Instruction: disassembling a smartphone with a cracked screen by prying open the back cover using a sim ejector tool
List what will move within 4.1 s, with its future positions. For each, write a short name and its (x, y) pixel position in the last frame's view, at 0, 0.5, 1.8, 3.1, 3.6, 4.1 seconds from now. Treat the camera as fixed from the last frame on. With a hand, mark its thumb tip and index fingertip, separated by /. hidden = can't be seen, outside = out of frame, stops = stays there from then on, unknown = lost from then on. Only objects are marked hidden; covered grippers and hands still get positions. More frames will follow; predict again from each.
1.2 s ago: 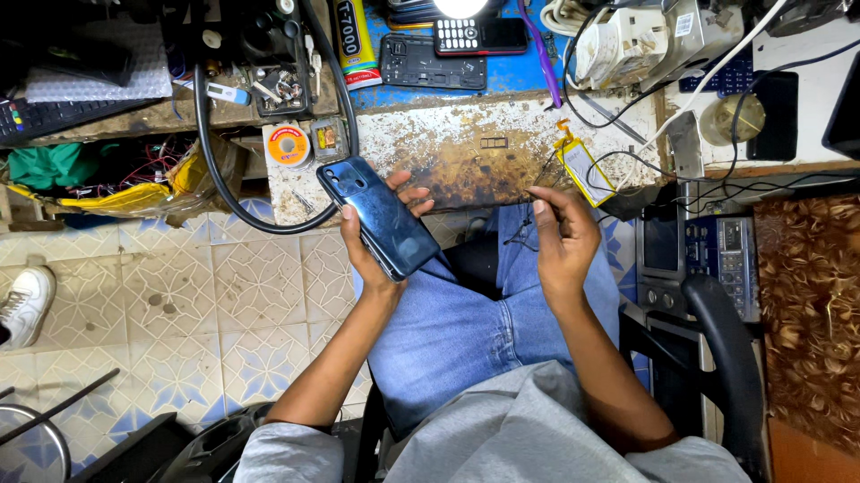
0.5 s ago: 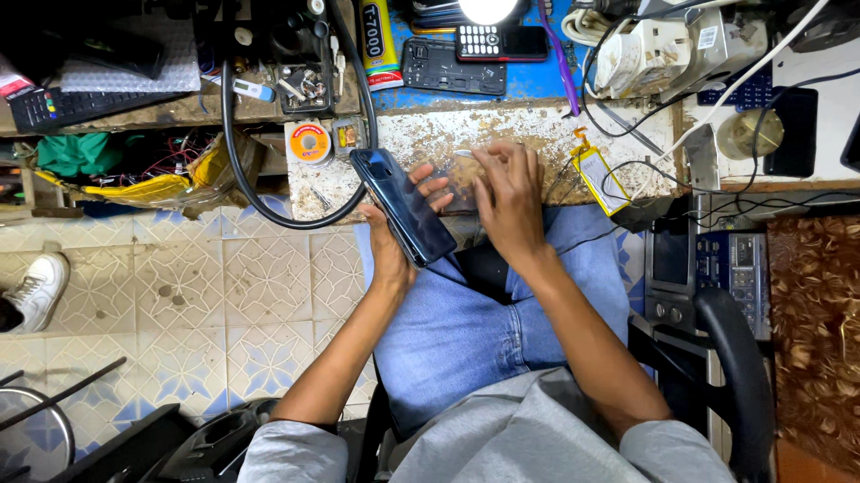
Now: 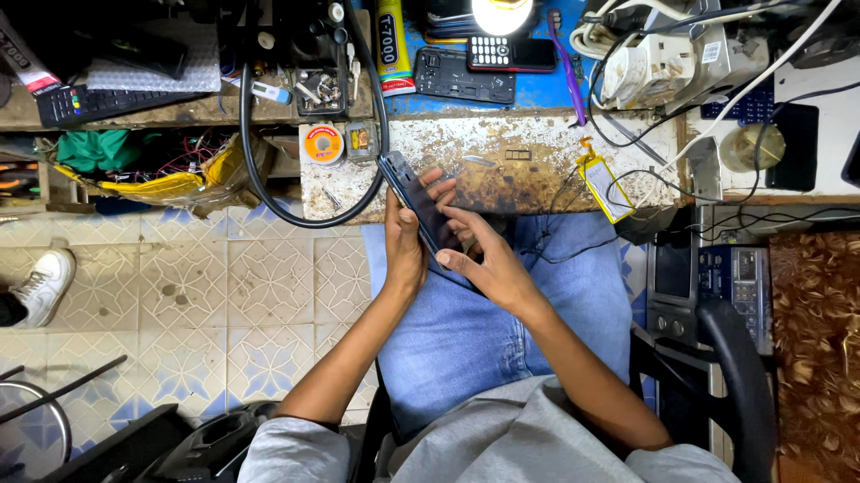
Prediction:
smartphone body: (418, 209) (422, 213) (434, 228) (436, 221) (440, 219) (429, 224)
dark blue phone back cover: (423, 207) (428, 209) (451, 208) (444, 217) (446, 214) (442, 205)
left hand: (404, 211)/(417, 170) (395, 209)/(420, 170) (413, 204)/(438, 187) (400, 189)/(439, 183) stops
right hand: (438, 252)/(445, 207) (434, 259)/(448, 210) (466, 181)/(459, 166) (445, 179)/(441, 172) (453, 190)/(443, 170) (430, 217)/(445, 155)

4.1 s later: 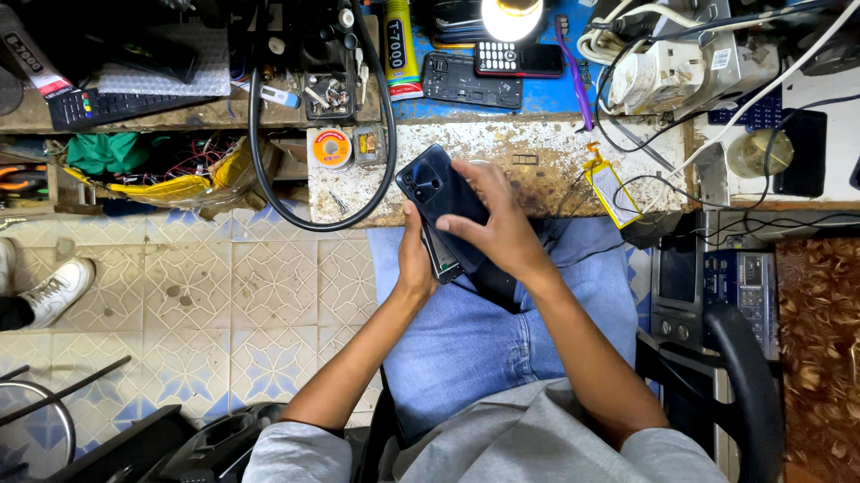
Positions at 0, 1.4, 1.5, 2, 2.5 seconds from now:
smartphone body: (435, 228) (452, 215) (452, 215) (450, 215) (427, 210)
dark blue phone back cover: (449, 209) (459, 208) (458, 208) (480, 188) (513, 155)
left hand: (410, 197)/(449, 186) (458, 216)/(429, 167) (457, 215)/(429, 167) (449, 207)/(434, 165) (404, 200)/(445, 170)
right hand: (437, 221)/(452, 160) (474, 203)/(456, 165) (475, 206)/(457, 167) (500, 177)/(475, 156) (534, 151)/(532, 127)

